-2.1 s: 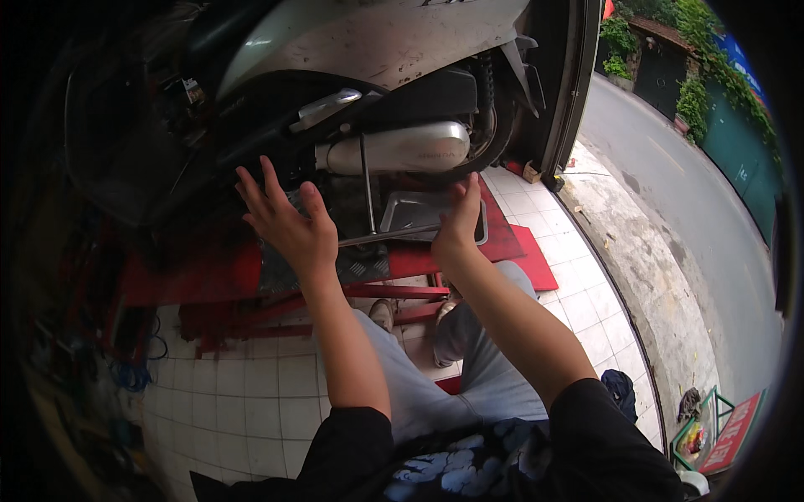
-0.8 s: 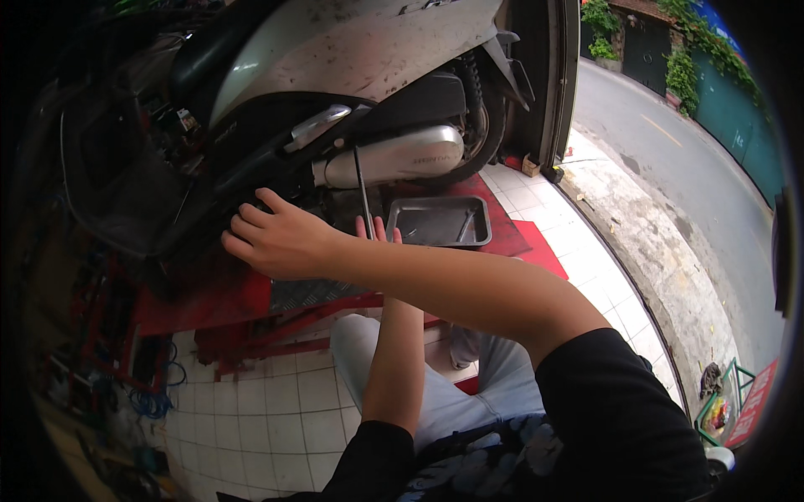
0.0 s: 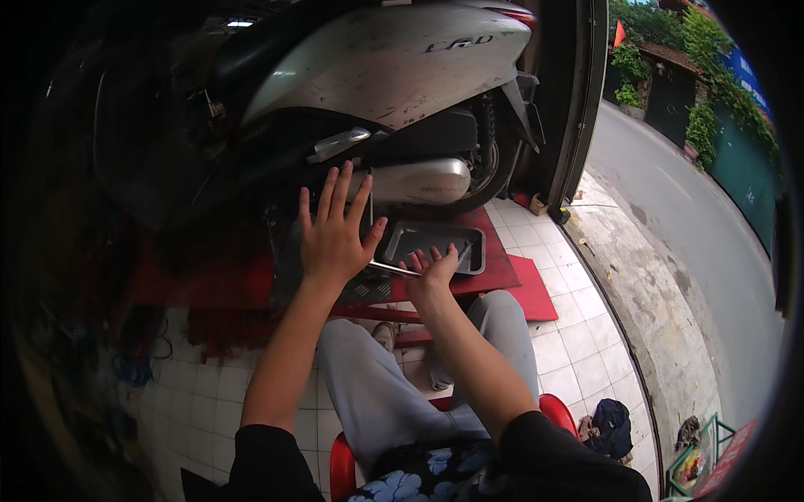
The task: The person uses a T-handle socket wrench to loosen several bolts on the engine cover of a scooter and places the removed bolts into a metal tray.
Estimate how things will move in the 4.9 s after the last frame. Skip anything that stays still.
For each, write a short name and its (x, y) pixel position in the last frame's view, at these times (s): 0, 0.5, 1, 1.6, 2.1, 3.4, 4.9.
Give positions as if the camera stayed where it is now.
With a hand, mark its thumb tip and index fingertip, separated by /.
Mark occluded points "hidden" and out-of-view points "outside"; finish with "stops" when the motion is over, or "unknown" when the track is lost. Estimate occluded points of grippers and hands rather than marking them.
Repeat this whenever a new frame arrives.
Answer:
left hand: (378, 218)/(369, 178) (354, 244)/(358, 234) (374, 254)/(386, 234) (370, 262)/(361, 234) (358, 261)/(356, 252) (363, 261)/(349, 257) (351, 262)/(346, 258)
right hand: (452, 243)/(431, 246) (316, 201)/(315, 184) (287, 271)/(282, 258) (411, 289)/(410, 272) (412, 291)/(414, 269) (428, 303)/(421, 259) (414, 322)/(404, 268)

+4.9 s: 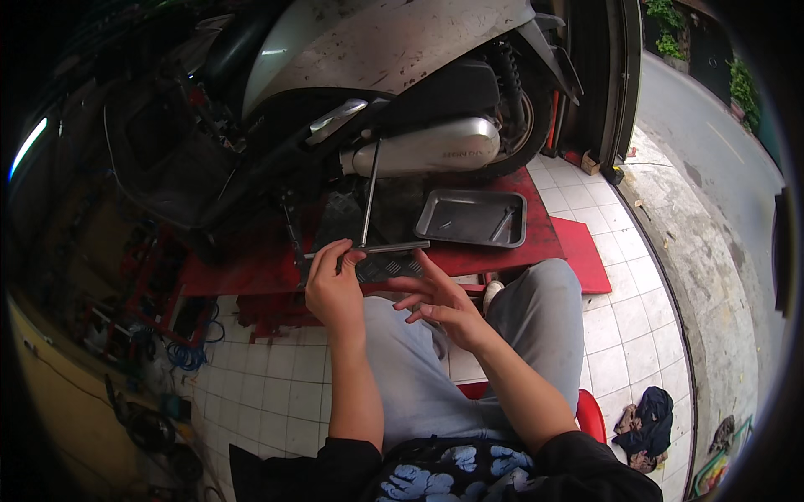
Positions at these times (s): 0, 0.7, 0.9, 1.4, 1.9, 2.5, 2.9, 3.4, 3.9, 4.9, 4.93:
metal T-handle socket wrench: (367, 226) (351, 224) (364, 224) (356, 224) (374, 222) (386, 219) (365, 226) (363, 224) (359, 228) (383, 227) (382, 227)
left hand: (354, 249)/(349, 244) (347, 241)/(354, 239) (364, 242)/(373, 239) (352, 246)/(333, 228) (366, 251)/(355, 239) (396, 247)/(387, 245) (365, 238)/(314, 235) (360, 240)/(361, 248) (351, 240)/(361, 257) (370, 238)/(333, 227) (370, 241)/(341, 230)
right hand: (422, 313)/(416, 250) (412, 307)/(409, 264) (427, 301)/(411, 263) (453, 300)/(420, 252) (444, 301)/(420, 250) (420, 308)/(410, 260) (413, 318)/(412, 256) (407, 311)/(406, 266) (429, 314)/(409, 259) (433, 311)/(413, 252) (432, 312)/(413, 253)

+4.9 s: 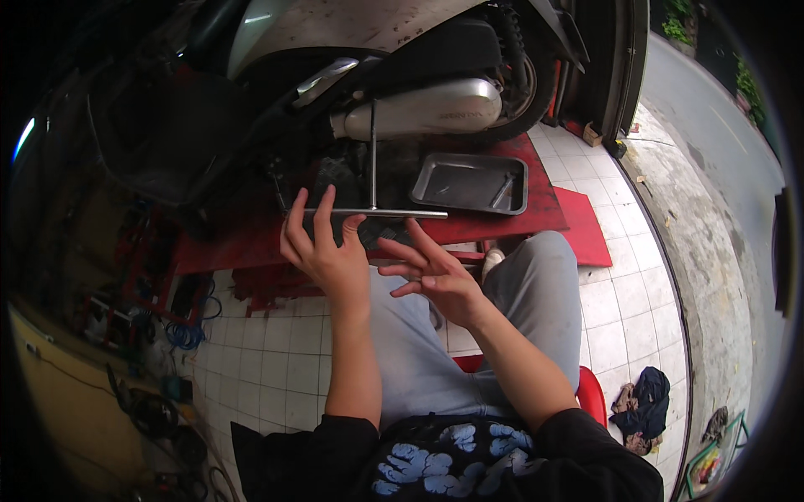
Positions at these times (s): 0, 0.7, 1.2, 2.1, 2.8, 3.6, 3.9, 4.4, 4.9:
metal T-handle socket wrench: (373, 192) (326, 187) (340, 199) (341, 204) (340, 198) (356, 191) (341, 191) (335, 193) (361, 194)
left hand: (361, 207)/(328, 196) (334, 208)/(346, 208) (325, 205)/(354, 197) (327, 212)/(352, 204) (306, 209)/(353, 193) (361, 210)/(305, 194) (346, 210)/(332, 218) (332, 209)/(337, 220) (363, 211)/(325, 211)
right hand: (428, 284)/(408, 219) (421, 279)/(406, 223) (416, 277)/(402, 229) (417, 274)/(405, 229) (414, 276)/(400, 230) (416, 278)/(404, 230) (416, 276)/(403, 230) (410, 287)/(397, 234) (413, 290)/(398, 231)

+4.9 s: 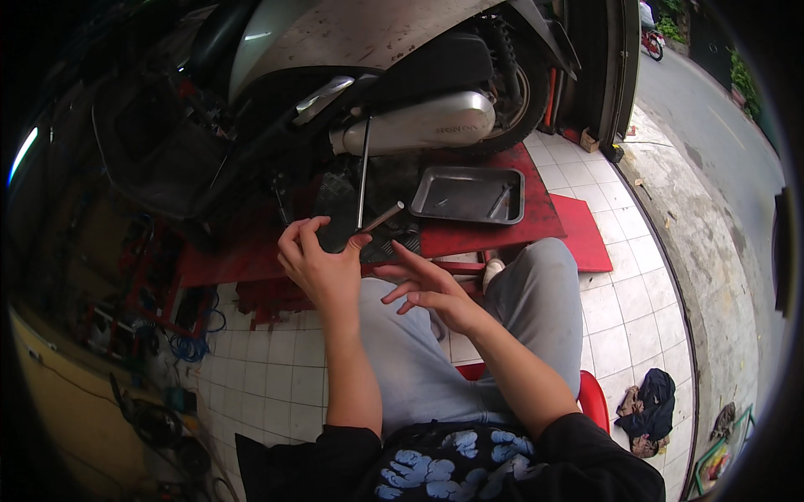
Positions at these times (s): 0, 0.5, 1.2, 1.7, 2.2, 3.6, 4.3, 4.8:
metal T-handle socket wrench: (361, 208) (344, 209) (345, 203) (339, 202) (337, 206) (346, 204) (489, 228) (505, 220)
left hand: (363, 225)/(325, 225) (346, 224)/(291, 215) (339, 223)/(329, 213) (332, 223)/(334, 222) (332, 227)/(337, 230) (352, 225)/(352, 210) (467, 267)/(478, 252) (374, 139)/(369, 141)
right hand: (412, 300)/(397, 243) (414, 294)/(400, 240) (412, 290)/(400, 243) (413, 289)/(400, 243) (413, 290)/(399, 244) (410, 283)/(406, 239) (489, 241)/(448, 207) (476, 230)/(495, 239)

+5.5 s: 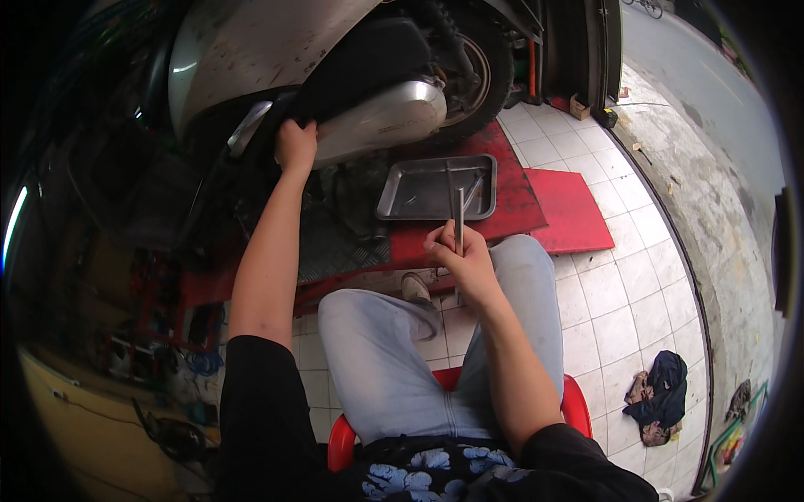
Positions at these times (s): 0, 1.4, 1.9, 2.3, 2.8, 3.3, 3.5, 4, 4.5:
metal T-handle socket wrench: (456, 221) (451, 219) (449, 219) (448, 220) (443, 222) (442, 223) (443, 222) (444, 222) (432, 230)
right hand: (427, 245)/(435, 247) (426, 250)/(435, 252) (426, 250)/(435, 252) (424, 250)/(433, 253) (422, 254)/(425, 254) (419, 256)/(420, 256) (419, 256)/(421, 256) (421, 257)/(421, 257) (412, 265)/(426, 266)

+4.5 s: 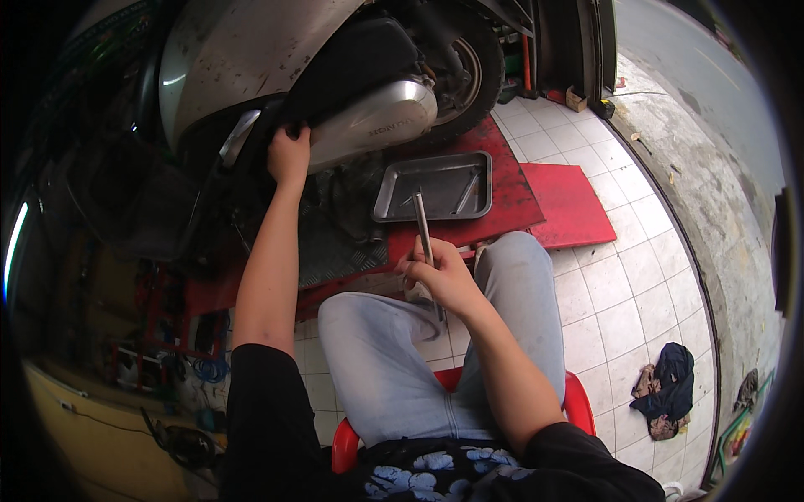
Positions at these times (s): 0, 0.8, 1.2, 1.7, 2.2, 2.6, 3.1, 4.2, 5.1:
metal T-handle socket wrench: (423, 231) (399, 239) (366, 233) (329, 195) (300, 200) (302, 211) (303, 232) (296, 220) (284, 220)
left hand: (303, 123)/(293, 129) (320, 187)/(323, 192) (333, 269)/(347, 236) (326, 289)/(298, 248) (330, 281)/(309, 246) (270, 276)/(250, 259) (313, 266)/(326, 269) (307, 267)/(297, 243) (288, 284)/(285, 248)
right hand: (406, 268)/(419, 267) (394, 283)/(405, 283) (351, 256)/(351, 203) (310, 212)/(310, 172) (290, 222)/(305, 172) (313, 221)/(305, 205) (309, 233)/(285, 167) (306, 273)/(253, 244) (337, 271)/(331, 262)

